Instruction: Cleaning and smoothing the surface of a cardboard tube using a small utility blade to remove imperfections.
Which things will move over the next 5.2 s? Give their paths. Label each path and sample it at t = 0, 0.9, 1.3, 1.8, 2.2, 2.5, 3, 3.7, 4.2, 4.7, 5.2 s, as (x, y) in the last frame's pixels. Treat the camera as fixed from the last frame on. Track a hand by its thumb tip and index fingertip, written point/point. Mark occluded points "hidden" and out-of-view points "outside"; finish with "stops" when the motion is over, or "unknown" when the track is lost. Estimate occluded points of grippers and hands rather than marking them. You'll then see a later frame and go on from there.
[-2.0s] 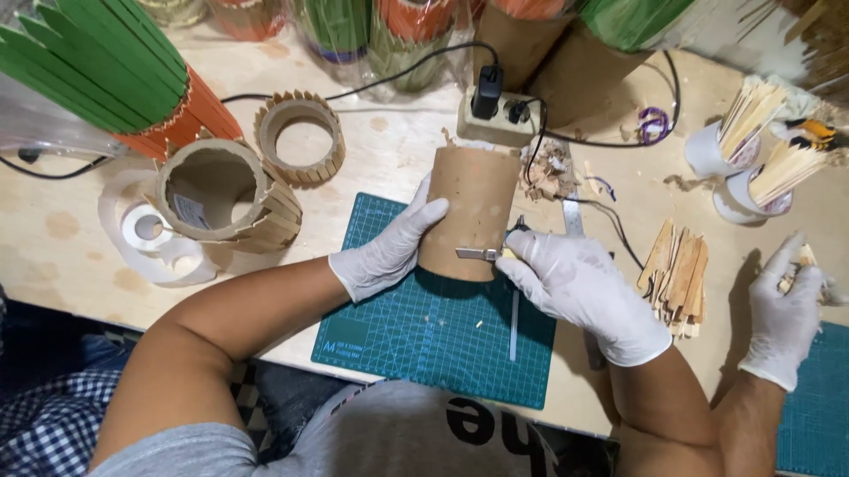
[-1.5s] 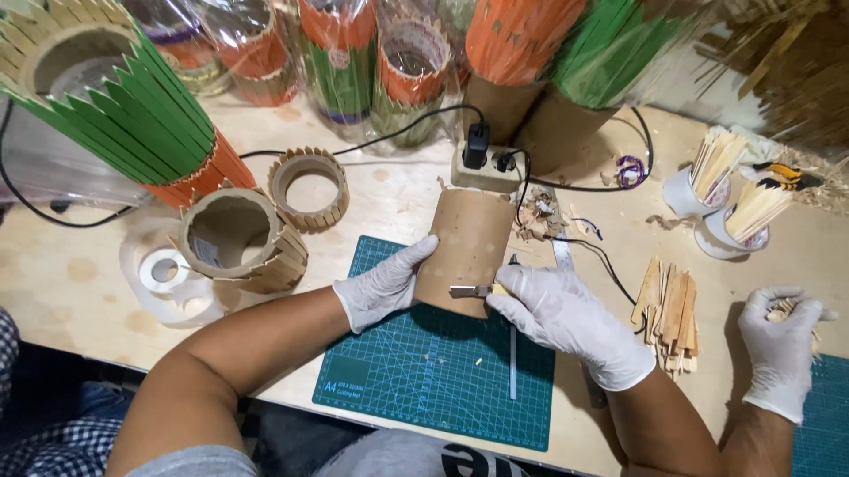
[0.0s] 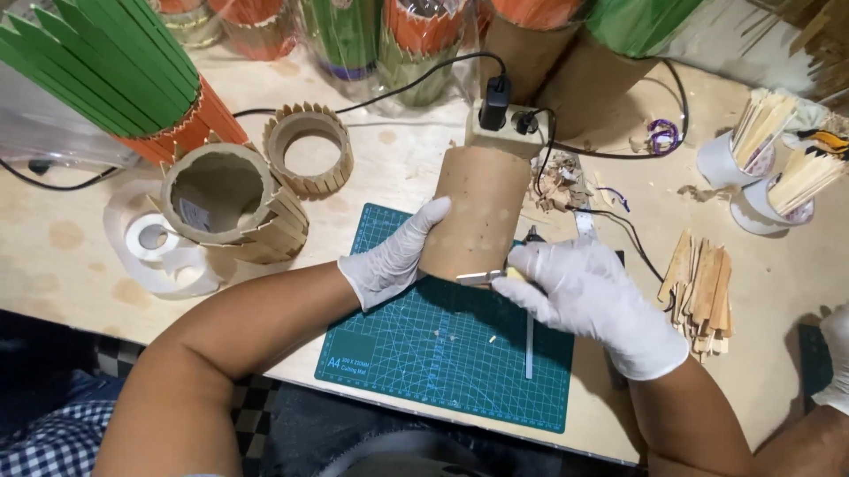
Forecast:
plain cardboard tube: (475, 215) (473, 215) (475, 216) (472, 217) (472, 220) (475, 231) (473, 226) (469, 216) (472, 225) (484, 242) (472, 216)
small yellow utility knife: (497, 276) (486, 281) (500, 262) (502, 265) (496, 270) (522, 227) (521, 238) (523, 221) (522, 258) (554, 254) (520, 236)
left hand: (452, 195)/(479, 193) (458, 203)/(458, 168) (459, 203)/(460, 169) (460, 204)/(455, 166) (461, 207)/(461, 167) (465, 222)/(468, 174) (456, 209)/(468, 178) (441, 192)/(474, 197) (453, 195)/(479, 181) (473, 224)/(488, 181) (457, 208)/(461, 162)
right hand: (493, 280)/(521, 273) (489, 283)/(520, 291) (495, 274)/(526, 282) (498, 281)/(528, 277) (496, 284)/(527, 282) (512, 238)/(527, 231) (524, 248)/(518, 235) (525, 238)/(515, 226) (533, 244)/(530, 232) (537, 245)/(539, 242) (539, 246)/(514, 219)

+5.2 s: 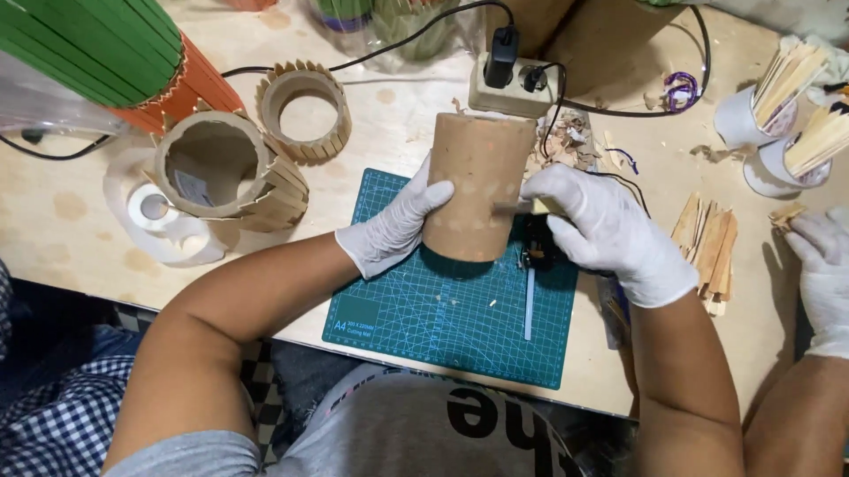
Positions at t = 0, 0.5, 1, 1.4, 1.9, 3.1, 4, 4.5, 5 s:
plain cardboard tube: (479, 187) (498, 215) (503, 227) (499, 239) (485, 208) (480, 193) (476, 191) (473, 201) (473, 203)
small yellow utility knife: (528, 207) (588, 248) (584, 277) (600, 264) (610, 297) (521, 231) (518, 236) (541, 231) (564, 226)
left hand: (464, 180)/(468, 128) (483, 242)/(483, 148) (489, 280)/(489, 165) (484, 291)/(499, 173) (452, 208)/(501, 184) (451, 185)/(477, 157) (461, 178)/(473, 145) (438, 196)/(479, 159) (444, 194)/(483, 165)
right hand: (547, 217)/(522, 189) (559, 217)/(558, 203) (549, 248)/(550, 244) (547, 247)/(552, 243) (605, 292)/(631, 290) (531, 244)/(536, 226) (519, 239)/(517, 228) (612, 288)/(600, 312) (556, 205)/(556, 186)

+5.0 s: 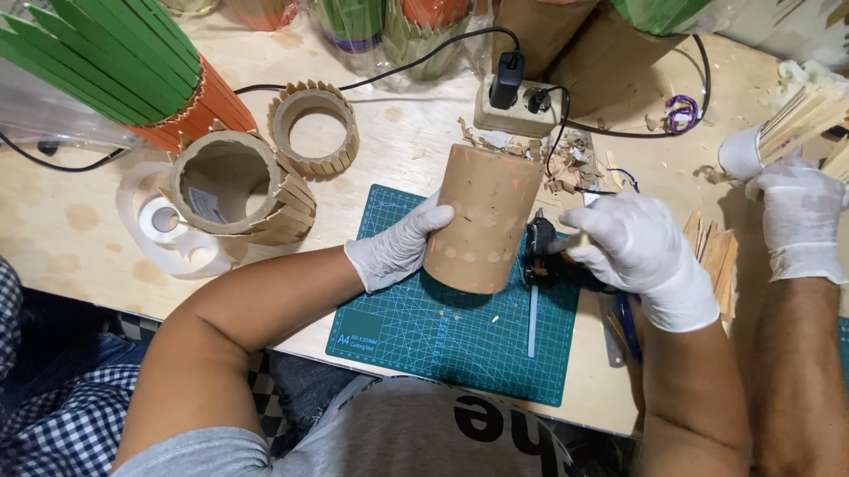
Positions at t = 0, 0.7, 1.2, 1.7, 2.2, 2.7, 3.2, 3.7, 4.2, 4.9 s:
plain cardboard tube: (482, 219) (481, 217) (482, 222) (486, 220) (494, 232) (491, 227) (493, 226) (489, 224) (494, 236) (481, 211)
small yellow utility knife: (570, 242) (527, 245) (526, 240) (532, 235) (536, 262) (532, 248) (527, 257) (531, 243) (540, 260) (518, 243)
left hand: (454, 209)/(491, 180) (467, 208)/(482, 168) (470, 214)/(486, 166) (477, 221)/(489, 167) (469, 247)/(499, 182) (482, 248)/(492, 173) (487, 249)/(490, 172) (484, 245)/(490, 168) (474, 251)/(494, 183) (479, 239)/(473, 160)
right hand: (562, 222)/(562, 203) (530, 253)/(516, 246) (532, 246)/(533, 230) (533, 246)/(529, 227) (537, 277)/(521, 255) (527, 259)/(538, 256) (528, 269)/(532, 273) (537, 253)/(548, 251) (550, 268)/(540, 248) (515, 259)/(527, 257)

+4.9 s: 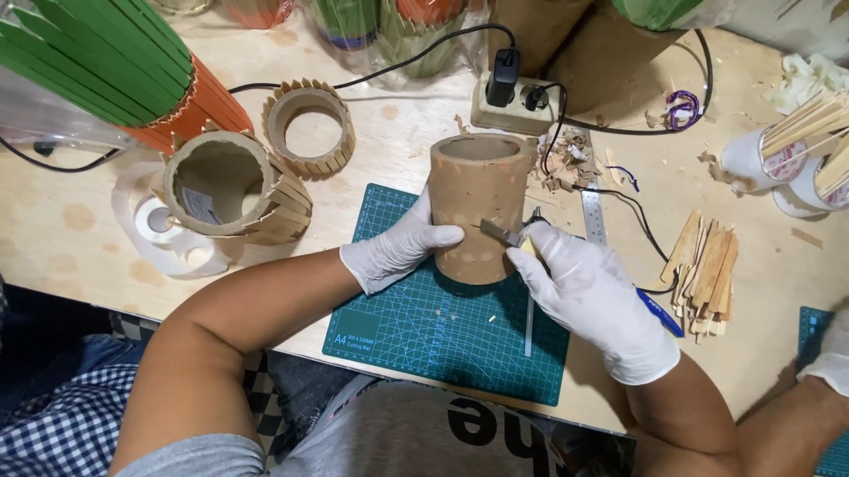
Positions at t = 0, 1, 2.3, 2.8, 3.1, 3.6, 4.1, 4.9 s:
plain cardboard tube: (478, 208) (484, 220) (476, 212) (477, 211) (480, 212) (485, 218) stops
small yellow utility knife: (515, 240) (532, 242) (513, 235) (521, 229) (556, 197) (546, 233) (528, 227) (528, 228)
left hand: (475, 236)/(470, 156) (481, 242)/(490, 174) (473, 214)/(474, 161) (472, 216)/(476, 164) (475, 217)/(482, 166) (482, 242)/(477, 163) (490, 249)/(480, 166) (492, 253)/(478, 168)
right hand: (512, 256)/(524, 255) (537, 254)/(547, 247) (515, 247)/(527, 242) (519, 243)/(533, 240) (547, 213)/(548, 205) (515, 230)/(523, 220) (534, 230)/(532, 230) (532, 230)/(530, 231)

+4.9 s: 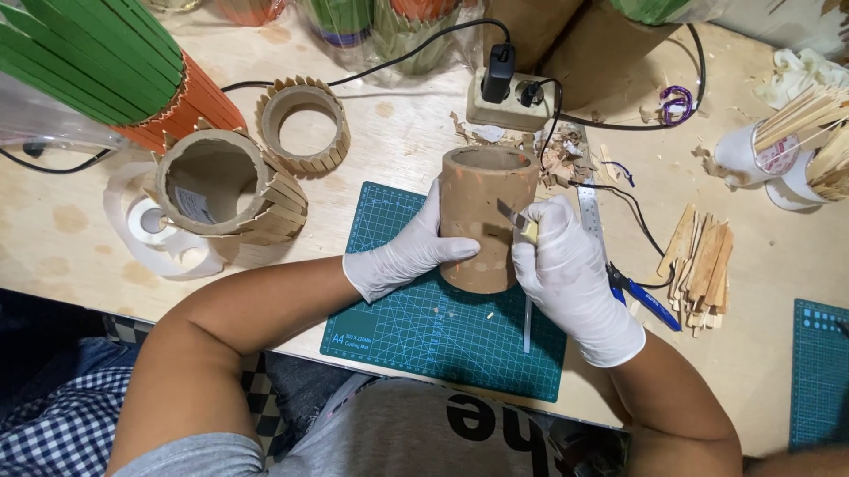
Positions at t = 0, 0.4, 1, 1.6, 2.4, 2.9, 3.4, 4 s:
plain cardboard tube: (484, 219) (480, 217) (482, 218) (479, 216) (471, 205) (474, 210) (475, 222) (460, 210)
small yellow utility knife: (524, 224) (543, 226) (532, 232) (541, 230) (580, 216) (511, 229) (564, 182) (508, 218)
left hand: (488, 250)/(473, 164) (482, 239)/(470, 161) (486, 244)/(468, 163) (479, 237)/(464, 163) (444, 212)/(476, 171) (434, 206)/(483, 196) (435, 213)/(491, 205) (426, 189)/(479, 193)
right hand: (528, 226)/(525, 227) (525, 220)/(523, 212) (531, 222)/(529, 226) (515, 218)/(517, 212) (569, 236)/(559, 201) (536, 247)/(504, 214) (595, 222)/(555, 164) (541, 245)/(508, 208)

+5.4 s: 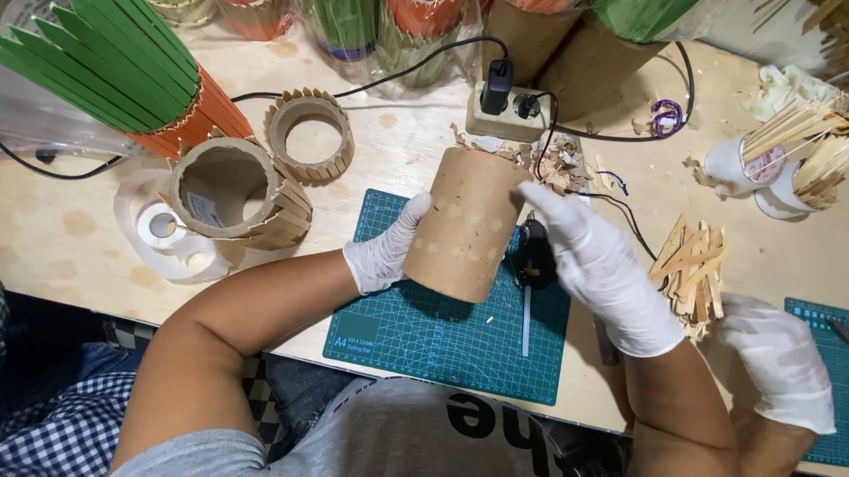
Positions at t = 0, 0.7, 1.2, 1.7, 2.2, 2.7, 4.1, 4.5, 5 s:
small yellow utility knife: (528, 201) (505, 231) (504, 231) (552, 213) (505, 223) (522, 253) (494, 256) (497, 255) (514, 244)
left hand: (442, 191)/(484, 201) (438, 189)/(476, 202) (451, 181)/(495, 196) (442, 188)/(481, 194) (438, 185)/(480, 198) (426, 204)/(477, 196) (443, 187)/(473, 187) stops
right hand: (568, 240)/(525, 186) (529, 253)/(499, 214) (539, 256)/(502, 211) (576, 236)/(547, 172) (532, 245)/(506, 200) (554, 272)/(528, 223) (530, 271)/(484, 235) (528, 264)/(482, 232) (568, 244)/(520, 198)

